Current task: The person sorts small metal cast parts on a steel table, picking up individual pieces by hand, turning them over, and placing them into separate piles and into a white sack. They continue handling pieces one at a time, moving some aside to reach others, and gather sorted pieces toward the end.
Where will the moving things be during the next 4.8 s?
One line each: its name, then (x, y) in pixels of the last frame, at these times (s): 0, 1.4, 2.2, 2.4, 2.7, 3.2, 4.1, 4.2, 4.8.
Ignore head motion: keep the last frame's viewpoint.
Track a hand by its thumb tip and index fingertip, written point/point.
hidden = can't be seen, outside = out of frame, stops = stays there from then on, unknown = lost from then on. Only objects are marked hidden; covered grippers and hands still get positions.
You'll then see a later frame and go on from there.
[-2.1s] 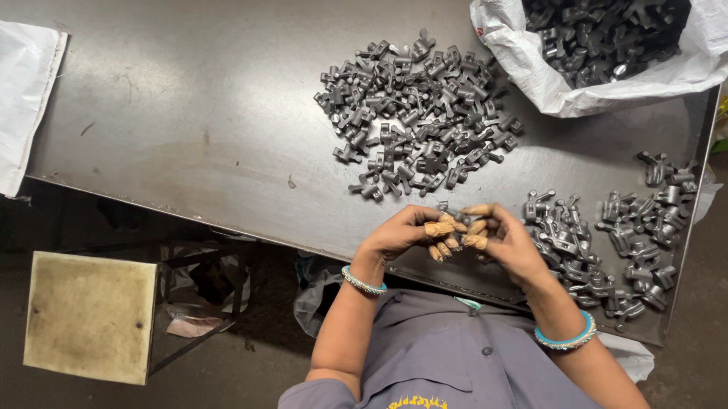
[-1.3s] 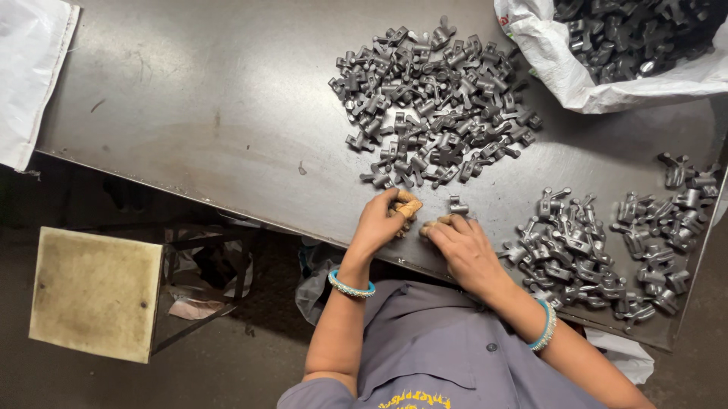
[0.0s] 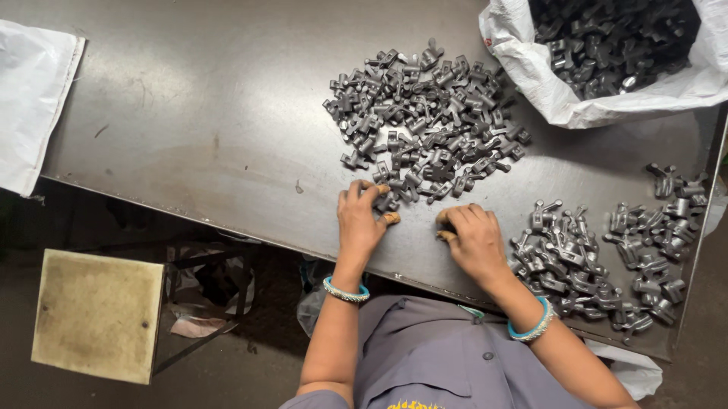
grey cast metal part: hidden hidden hidden (434, 187) (453, 209) (476, 192) hidden hidden hidden
left hand: (396, 219)/(385, 188) (407, 218)/(392, 187) (438, 229)/(419, 196) (413, 206)/(407, 180) (407, 202)/(415, 176) (420, 203)/(421, 183) (424, 228)/(410, 193) (425, 227)/(410, 194) (415, 222)/(395, 181)
right hand: (446, 238)/(445, 222) (447, 233)/(452, 214) (482, 173)/(490, 148) (455, 200)/(430, 181) (455, 223)/(454, 200) (492, 193)/(490, 179) (463, 202)/(465, 189) (469, 189)/(470, 176) (432, 194)/(420, 176)

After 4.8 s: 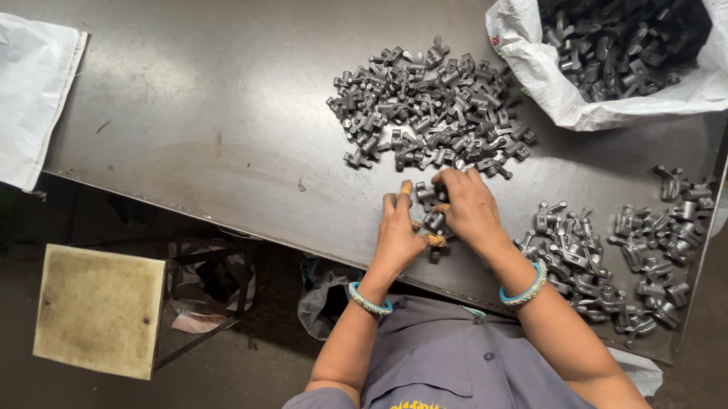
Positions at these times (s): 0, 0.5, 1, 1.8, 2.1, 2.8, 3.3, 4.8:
grey cast metal part: (440, 191) (478, 205) (479, 219) (487, 220) (553, 155) hidden hidden hidden
grey cast metal part: (423, 193) (423, 193) (423, 193) (423, 193) (423, 193) (516, 177) hidden hidden
left hand: (430, 238)/(406, 185) (444, 226)/(433, 190) (471, 233)/(474, 202) (460, 203)/(476, 214) (445, 204)/(450, 200) (479, 235)/(459, 210) (473, 217)/(476, 207) (465, 207)/(462, 204)
right hand: (453, 201)/(438, 178) (487, 214)/(482, 191) (494, 227)/(491, 208) (502, 231)/(500, 214) (554, 184)/(543, 158) (511, 182)/(512, 164) (512, 186)/(513, 189) (512, 201)/(509, 194)

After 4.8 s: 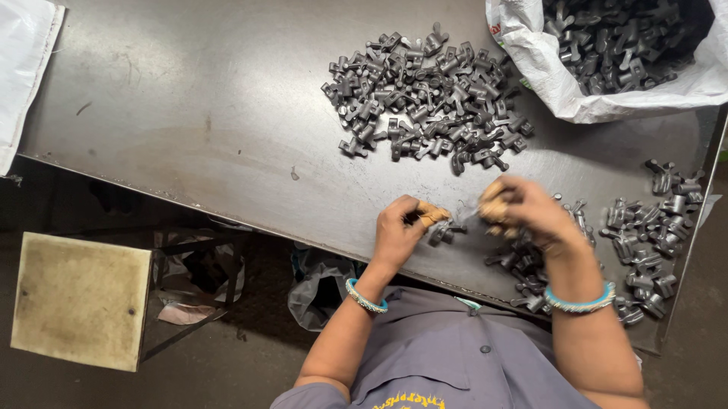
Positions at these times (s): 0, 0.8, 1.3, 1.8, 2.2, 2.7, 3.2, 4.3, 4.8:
grey cast metal part: (441, 231) (467, 223) (461, 219) (467, 205) (504, 191) (499, 196) hidden hidden hidden
grey cast metal part: hidden hidden hidden hidden hidden hidden (480, 146) (442, 220) hidden
handful of grey cast metal parts: hidden hidden hidden hidden (370, 113) (370, 114) (393, 142) (399, 190) (425, 207)
left hand: (435, 215)/(433, 211) (449, 236)/(450, 215) (444, 226)/(447, 223) (436, 205)/(432, 192) (391, 159)/(377, 91) (372, 148)/(370, 88) (393, 177)/(386, 116) (398, 220)/(391, 169) (424, 230)/(416, 180)
right hand: (488, 210)/(485, 201) (481, 220)/(480, 205) (478, 223)/(471, 217) (480, 201)/(477, 188) (515, 198)/(513, 179) (518, 197)/(508, 175) (472, 157)/(482, 131) (451, 212)/(445, 202) (444, 175)/(457, 146)

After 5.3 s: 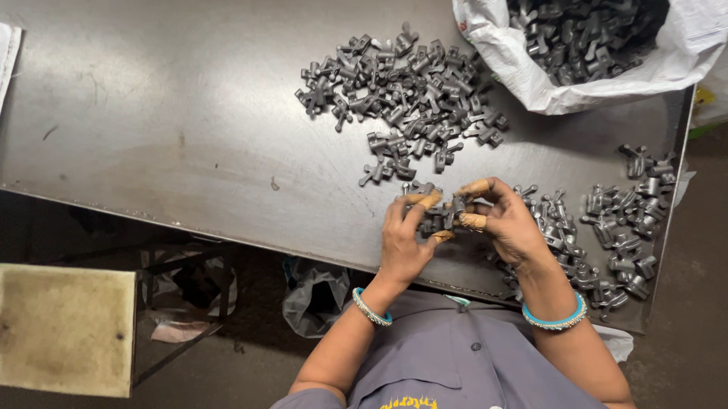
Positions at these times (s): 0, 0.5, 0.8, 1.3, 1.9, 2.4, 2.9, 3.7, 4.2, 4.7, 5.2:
grey cast metal part: (457, 210) (446, 220) (454, 214) hidden hidden hidden hidden hidden hidden hidden hidden
grey cast metal part: hidden hidden hidden (428, 244) (408, 289) (430, 303) (427, 302) hidden hidden hidden hidden
grey cast metal part: hidden hidden hidden hidden hidden hidden hidden (413, 278) (432, 288) hidden hidden
grey cast metal part: hidden hidden hidden hidden hidden hidden hidden hidden (415, 288) (415, 288) (427, 276)
left hand: (440, 233)/(432, 198) (438, 233)/(437, 225) (433, 233)/(431, 225) (420, 243)/(412, 224) (392, 281)/(395, 270) (401, 289)/(416, 290) (412, 299)/(415, 297) (399, 294)/(389, 283) (398, 295)/(393, 273) (397, 290)/(386, 250) (395, 284)/(387, 249)
right hand: (467, 218)/(471, 193) (465, 222)/(462, 215) (473, 215)/(475, 201) (454, 254)/(440, 243) (420, 305)/(423, 289) (447, 310)/(454, 294) (442, 308)/(437, 298) (417, 284)/(419, 269) (443, 290)/(440, 276) (454, 273)/(462, 253) (424, 280)/(431, 265)

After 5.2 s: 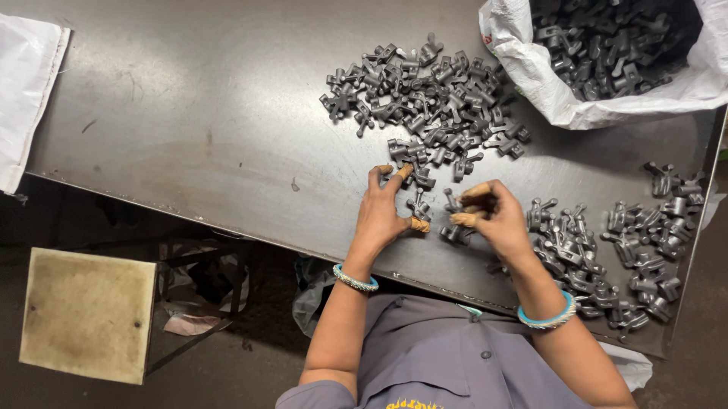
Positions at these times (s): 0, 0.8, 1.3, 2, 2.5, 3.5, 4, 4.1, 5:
grey cast metal part: (455, 235) (455, 235) (475, 220) hidden hidden hidden hidden hidden hidden
grey cast metal part: hidden (446, 180) (446, 180) (446, 180) (463, 179) hidden hidden hidden hidden
grey cast metal part: hidden hidden hidden hidden (447, 194) (447, 194) (456, 195) (462, 197) hidden
grey cast metal part: hidden hidden hidden hidden (454, 214) (454, 214) (454, 214) (454, 214) (467, 203)
left hand: (412, 222)/(403, 173) (419, 221)/(408, 170) (434, 237)/(429, 185) (443, 229)/(444, 216) (443, 230)/(418, 183) (441, 229)/(436, 184) (434, 215)/(432, 181) (445, 210)/(439, 183) (416, 126)/(392, 47)
right hand: (452, 212)/(462, 193) (513, 180)/(521, 153) (484, 224)/(492, 212) (486, 210)/(482, 196) (457, 197)/(454, 174) (519, 165)/(526, 142) (460, 204)/(461, 186) (467, 204)/(465, 190) (475, 205)/(484, 189)

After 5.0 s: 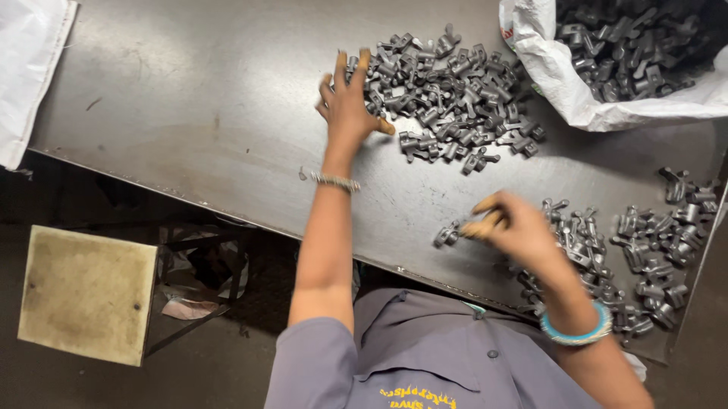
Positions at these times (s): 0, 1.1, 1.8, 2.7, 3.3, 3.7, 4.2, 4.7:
grey cast metal part: hidden hidden (432, 196) (472, 232) (462, 250) hidden hidden hidden
grey cast metal part: hidden hidden hidden hidden hidden hidden (466, 229) (466, 253)
handful of grey cast metal parts: (362, 82) (392, 130) (391, 122) (419, 182) (412, 203) (410, 208) (403, 212) (403, 212)
left hand: (402, 129)/(375, 34) (400, 176)/(391, 97) (399, 166)/(389, 81) (433, 223)/(398, 160) (414, 238)/(393, 188) (409, 239)/(390, 191) (407, 243)/(385, 194) (398, 247)/(382, 198)
right hand: (466, 225)/(478, 205) (556, 120)/(539, 111) (411, 201)/(431, 175) (463, 234)/(467, 216) (471, 255)/(464, 234) (467, 190)/(484, 161) (454, 239)/(472, 225) (482, 258)/(478, 234)

